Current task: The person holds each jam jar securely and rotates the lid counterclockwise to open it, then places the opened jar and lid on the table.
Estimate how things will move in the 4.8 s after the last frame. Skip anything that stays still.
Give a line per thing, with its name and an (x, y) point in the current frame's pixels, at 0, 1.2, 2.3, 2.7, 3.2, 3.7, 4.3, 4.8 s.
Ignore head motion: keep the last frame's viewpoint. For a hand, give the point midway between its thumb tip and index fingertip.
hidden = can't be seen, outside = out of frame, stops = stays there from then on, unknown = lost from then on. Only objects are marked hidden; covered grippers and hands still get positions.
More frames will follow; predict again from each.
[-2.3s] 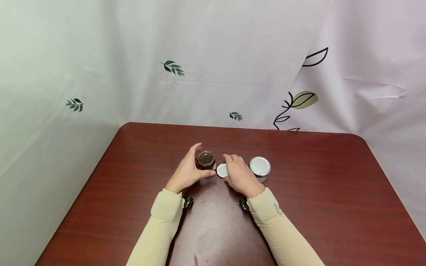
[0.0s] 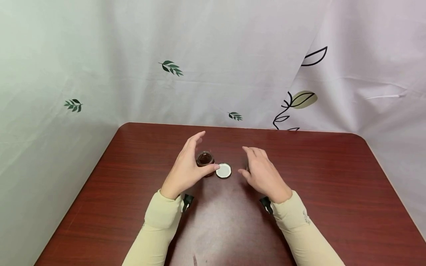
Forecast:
left hand: (209, 149) (226, 155) (234, 163) (237, 165) (240, 168) (244, 169) (246, 169) (247, 170)
right hand: (240, 159) (247, 160) (248, 163) stops

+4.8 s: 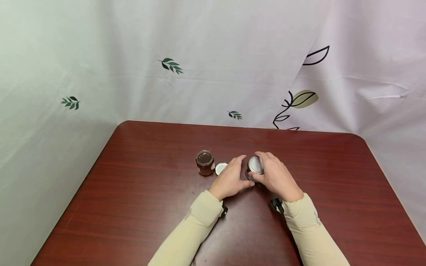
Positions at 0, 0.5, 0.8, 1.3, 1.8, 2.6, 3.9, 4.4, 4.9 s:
left hand: (247, 170) (251, 171) (252, 170) (253, 171) (253, 169) (250, 167) (252, 165) stops
right hand: (251, 165) (252, 164) (252, 164) (253, 165) (253, 165) (249, 162) (248, 157) stops

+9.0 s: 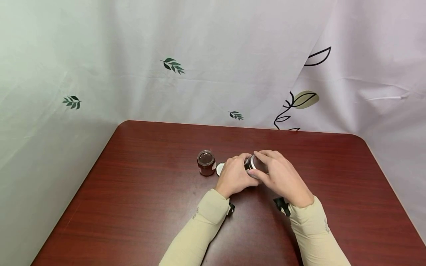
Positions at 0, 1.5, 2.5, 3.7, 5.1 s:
right hand: (250, 162) (251, 164) (253, 166) (255, 169) (258, 172)

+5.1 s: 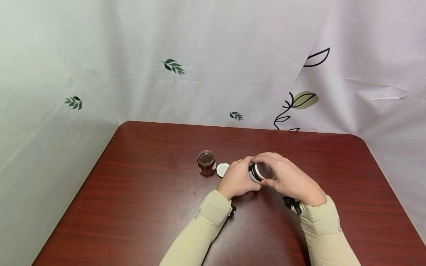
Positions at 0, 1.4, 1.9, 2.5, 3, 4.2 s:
large silver jar lid: (264, 171) (266, 169) (268, 168) (271, 166) (273, 165) (279, 165)
right hand: (257, 172) (260, 172) (260, 171) (264, 168) (266, 167) (274, 166)

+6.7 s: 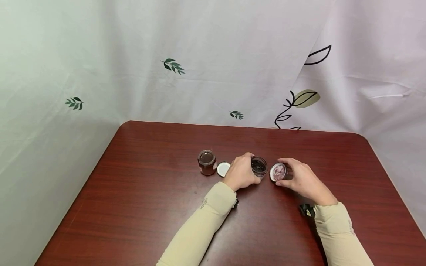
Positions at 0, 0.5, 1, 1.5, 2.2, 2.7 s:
left hand: (255, 168) (255, 168) (254, 168) (254, 169) (252, 165) (247, 155)

